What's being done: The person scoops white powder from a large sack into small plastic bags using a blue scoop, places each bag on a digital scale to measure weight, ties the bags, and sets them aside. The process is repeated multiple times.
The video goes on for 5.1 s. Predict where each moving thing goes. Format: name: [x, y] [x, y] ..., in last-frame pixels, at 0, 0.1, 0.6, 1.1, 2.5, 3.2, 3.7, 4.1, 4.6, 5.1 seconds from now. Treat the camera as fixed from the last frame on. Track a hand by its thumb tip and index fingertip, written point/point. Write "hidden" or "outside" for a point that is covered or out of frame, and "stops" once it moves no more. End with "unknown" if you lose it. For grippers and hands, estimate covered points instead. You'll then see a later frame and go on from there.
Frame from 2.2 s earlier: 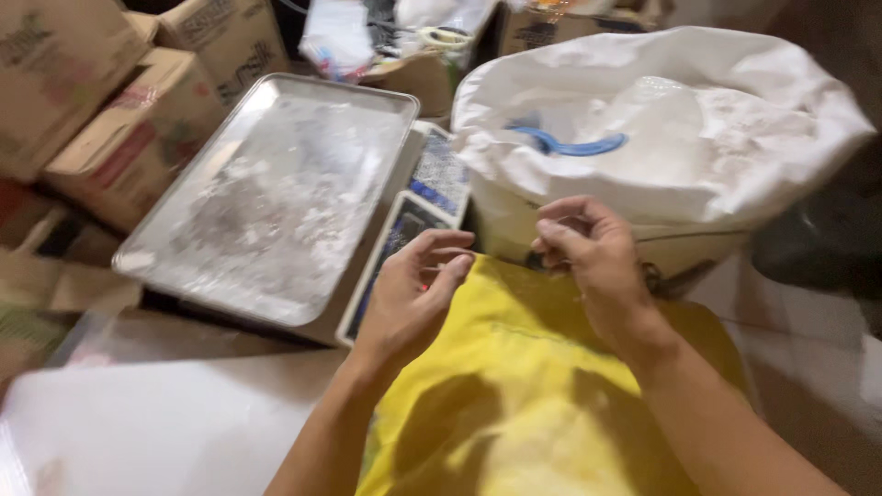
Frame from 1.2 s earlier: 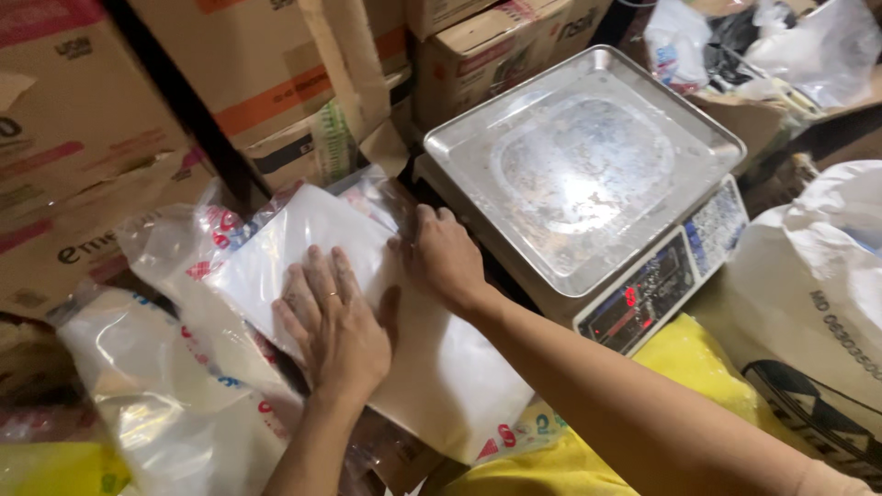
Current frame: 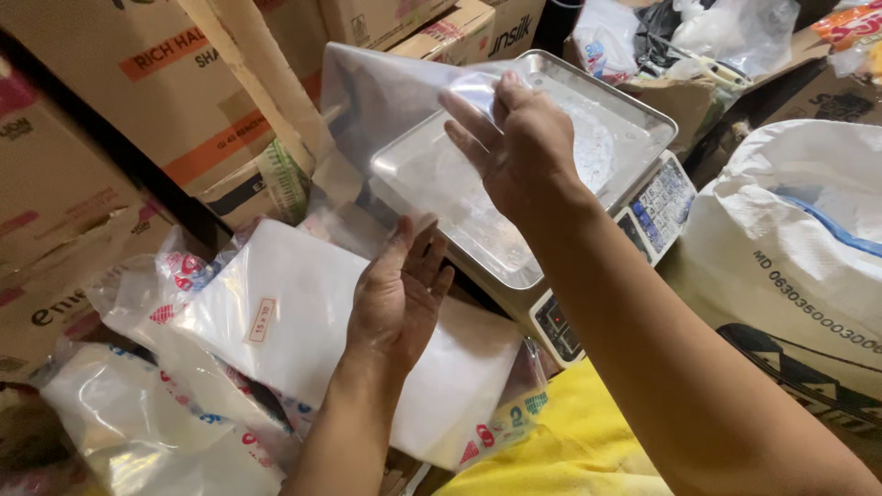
small clear plastic bag: [407, 131] [421, 132] [520, 171] [559, 204] [710, 200] [792, 217] [796, 202] [870, 188] outside outside
blue plastic scoop: [834, 229] [834, 229] [834, 229] [834, 229] [834, 229] [835, 219] outside outside outside outside
left hand: [399, 224]/[416, 212] [406, 220]/[413, 212] [464, 181]/[466, 192] [575, 226]/[531, 247] [701, 184]/[721, 177] [726, 190]/[746, 181] [755, 172]/[769, 152] [846, 171]/[849, 128] outside outside
right hand: [510, 78]/[494, 90] [530, 90]/[514, 95] [615, 126]/[623, 130] [573, 196]/[559, 209] [710, 241]/[730, 186] [872, 260]/[860, 247] outside outside outside outside

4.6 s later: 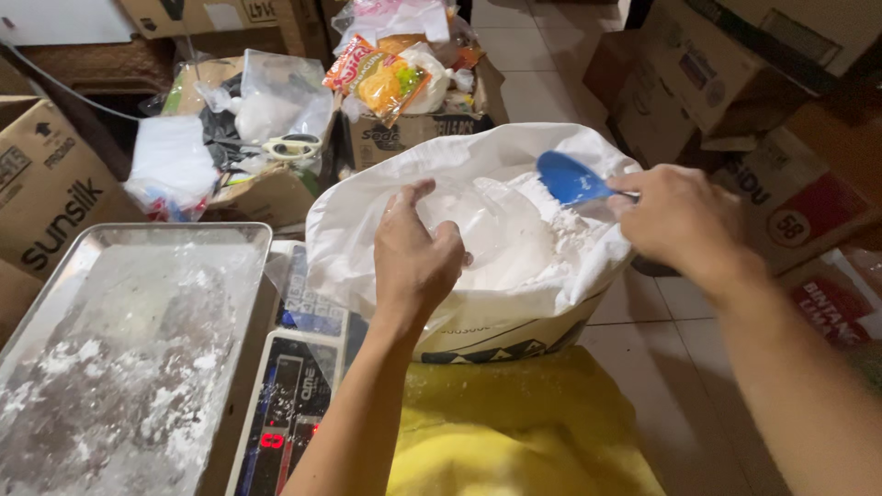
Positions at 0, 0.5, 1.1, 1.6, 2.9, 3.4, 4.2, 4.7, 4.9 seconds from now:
small clear plastic bag: [455, 227] [394, 227] [315, 303] [310, 294] [314, 302] [316, 262] [361, 254] [380, 244] [394, 234]
blue plastic scoop: [590, 185] [545, 193] [492, 238] stops
translucent white plastic scoop: [507, 231] [507, 231] [460, 223] [413, 219] [441, 252] [467, 244] [466, 150] [460, 148] [450, 140]
left hand: [443, 227]/[428, 182] [362, 232]/[350, 181] [283, 272]/[280, 220] [268, 285]/[261, 234] [274, 305]/[273, 254] [299, 240]/[289, 199] [387, 169]/[392, 170] [418, 153]/[429, 154] [416, 150]/[435, 149]
right hand: [612, 209]/[613, 196] [563, 201]/[554, 175] [467, 237]/[485, 134] [433, 249]/[423, 169] [438, 250]/[447, 241] [469, 205]/[482, 213] [496, 107]/[521, 113] [428, 139]/[480, 102] [420, 137]/[463, 79]

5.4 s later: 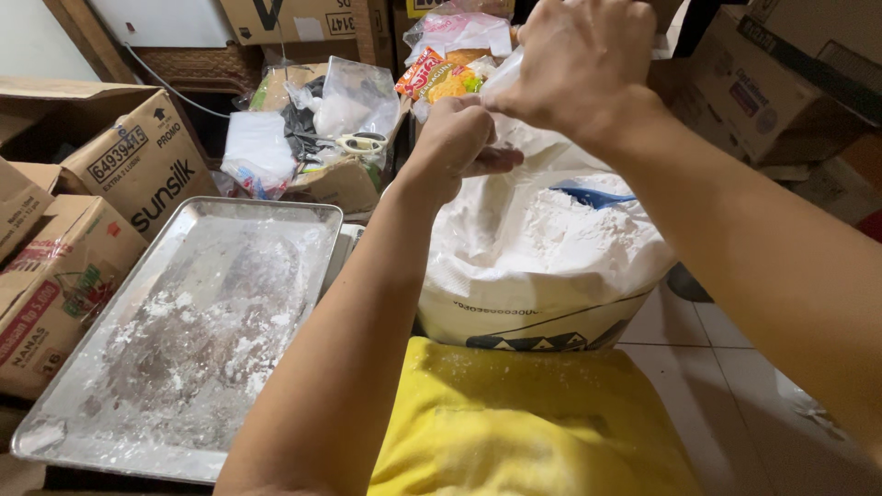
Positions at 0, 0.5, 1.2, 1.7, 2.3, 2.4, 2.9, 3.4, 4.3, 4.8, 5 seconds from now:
small clear plastic bag: [471, 214] [469, 210] [460, 216] [435, 190] [425, 167] [422, 168] [325, 172] [363, 198] [417, 221] [448, 211] [451, 210]
translucent white plastic scoop: [524, 110] [523, 94] [520, 88] [577, 140] [517, 217] [512, 224] [513, 246] [535, 255] [576, 120] [552, 101] [537, 99]
left hand: [482, 131]/[504, 119] [468, 134]/[492, 106] [442, 145]/[457, 107] [405, 150]/[413, 96] [370, 112]/[378, 39] [360, 83]/[359, 44] [240, 11]/[239, 45] [319, 124]/[320, 64] [435, 115]/[437, 110] [473, 112]/[480, 93] [478, 110]/[484, 97]
right hand: [480, 107]/[536, 49] [482, 85]/[524, 21] [516, 75]/[554, 9] [584, 128]/[611, 88] [534, 240]/[507, 176] [533, 247]/[508, 185] [511, 263]/[533, 232] [523, 230]/[525, 232] [625, 73]/[622, 81] [514, 69]/[552, 36] [487, 77]/[526, 24]

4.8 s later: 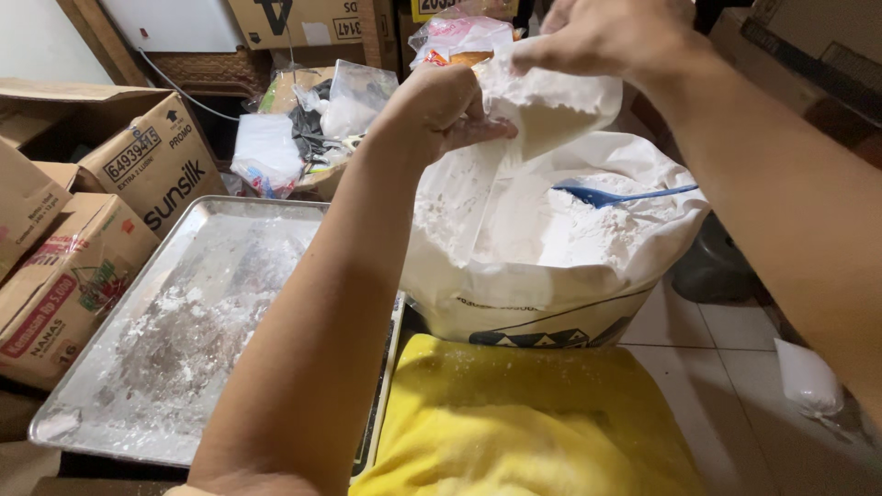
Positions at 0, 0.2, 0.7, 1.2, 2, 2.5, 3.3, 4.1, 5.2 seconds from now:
small clear plastic bag: [452, 207] [454, 205] [460, 207] [458, 207] [455, 219] [452, 218] [431, 225] [192, 209] [208, 270]
translucent white plastic scoop: [554, 99] [540, 98] [520, 82] [521, 68] [517, 70] [519, 64] [514, 216] stops
left hand: [477, 109]/[484, 92] [482, 108]/[488, 95] [471, 111]/[485, 104] [470, 113]/[484, 86] [460, 125]/[473, 101] [451, 127]/[460, 87] [412, 145]/[414, 96] [77, 139]/[71, 57] [130, 229]/[140, 205]
right hand: [518, 68]/[556, 36] [491, 75]/[530, 24] [478, 77]/[508, 12] [492, 51]/[537, 8] [503, 55]/[544, 3] [532, 23]/outside [499, 143]/[513, 143] [217, 121]/[221, 58] [227, 214]/[221, 174]

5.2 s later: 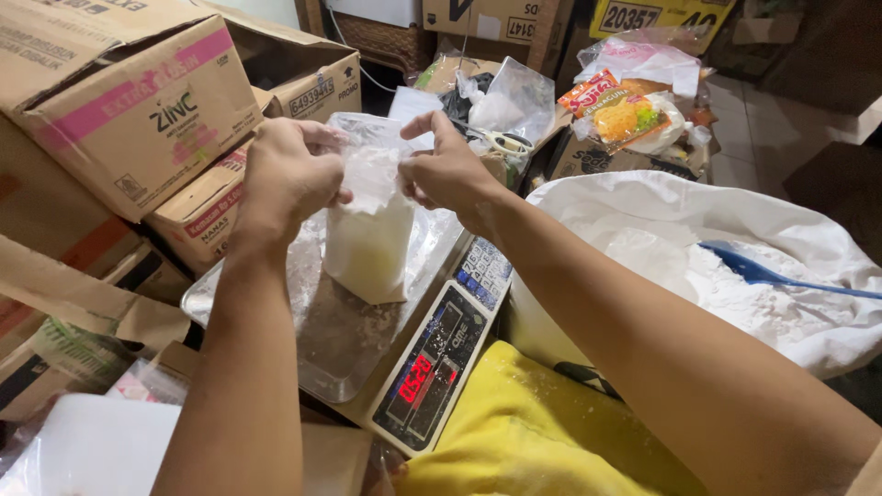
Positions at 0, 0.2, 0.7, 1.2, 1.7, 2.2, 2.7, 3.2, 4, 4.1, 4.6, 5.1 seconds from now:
small clear plastic bag: [368, 218] [358, 220] [352, 202] [352, 215] stops
blue plastic scoop: [772, 277] [772, 277] [772, 277] [772, 277] [772, 277] [772, 277] [772, 277] [758, 272] [704, 147] [634, 97] [358, 168] [377, 185]
left hand: [330, 162]/[340, 144] [333, 143]/[303, 131] [297, 110]/[298, 120] [312, 136]/[296, 148] [314, 127]/[288, 137] [299, 73]/[285, 79] [596, 162]/[581, 147] [717, 284]/[709, 262] [630, 224]/[637, 194] [590, 207]/[591, 177] [263, 197]/[244, 193] [288, 187]/[290, 166]
right hand: [404, 173]/[406, 136] [403, 173]/[404, 133] [405, 163]/[401, 112] [372, 162]/[400, 137] [363, 144]/[411, 135] [381, 143]/[422, 136] [549, 196]/[565, 161] [800, 301]/[794, 287] [755, 170]/[756, 154] [704, 122]/[703, 103] [397, 138]/[405, 130] [423, 162]/[433, 158]

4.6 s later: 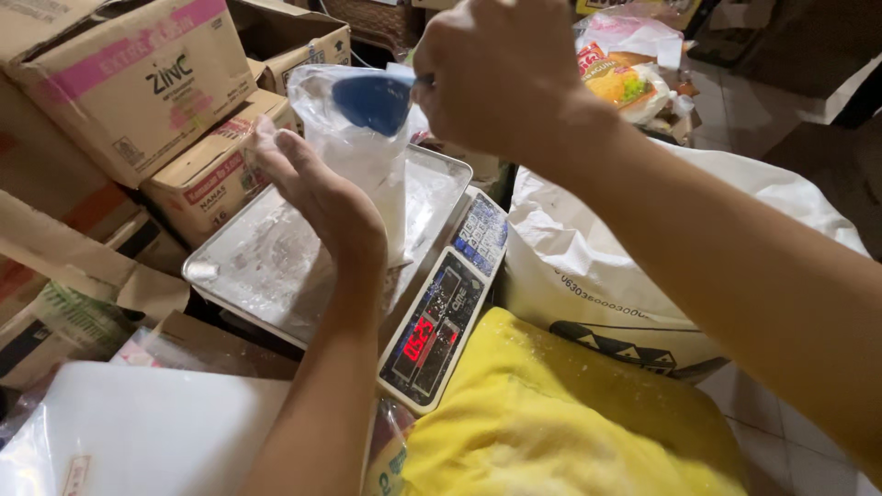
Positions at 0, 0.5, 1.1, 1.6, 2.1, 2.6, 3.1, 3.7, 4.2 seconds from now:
small clear plastic bag: [365, 172] [365, 172] [365, 172] [365, 172] [365, 172] [365, 172] [365, 172] [365, 172] [350, 162]
blue plastic scoop: [386, 99] [396, 125] [435, 106] [429, 107] [570, 125] [762, 196] [708, 205] [705, 229] [705, 229]
left hand: [285, 143]/[260, 146] [305, 137]/[303, 122] [273, 153]/[287, 124] [263, 156]/[281, 129] [537, 150]/[530, 109] [623, 198]/[642, 168] [634, 214]/[647, 180] [365, 68]/[350, 50] [297, 74]/[302, 79]
right hand: [418, 79]/[425, 72] [439, 109]/[448, 107] [496, 94]/[496, 109] [493, 91]/[494, 109] [609, 128]/[599, 147] [784, 214]/[792, 214] [693, 224]/[698, 205] [411, 96]/[425, 104] [414, 76]/[406, 35]

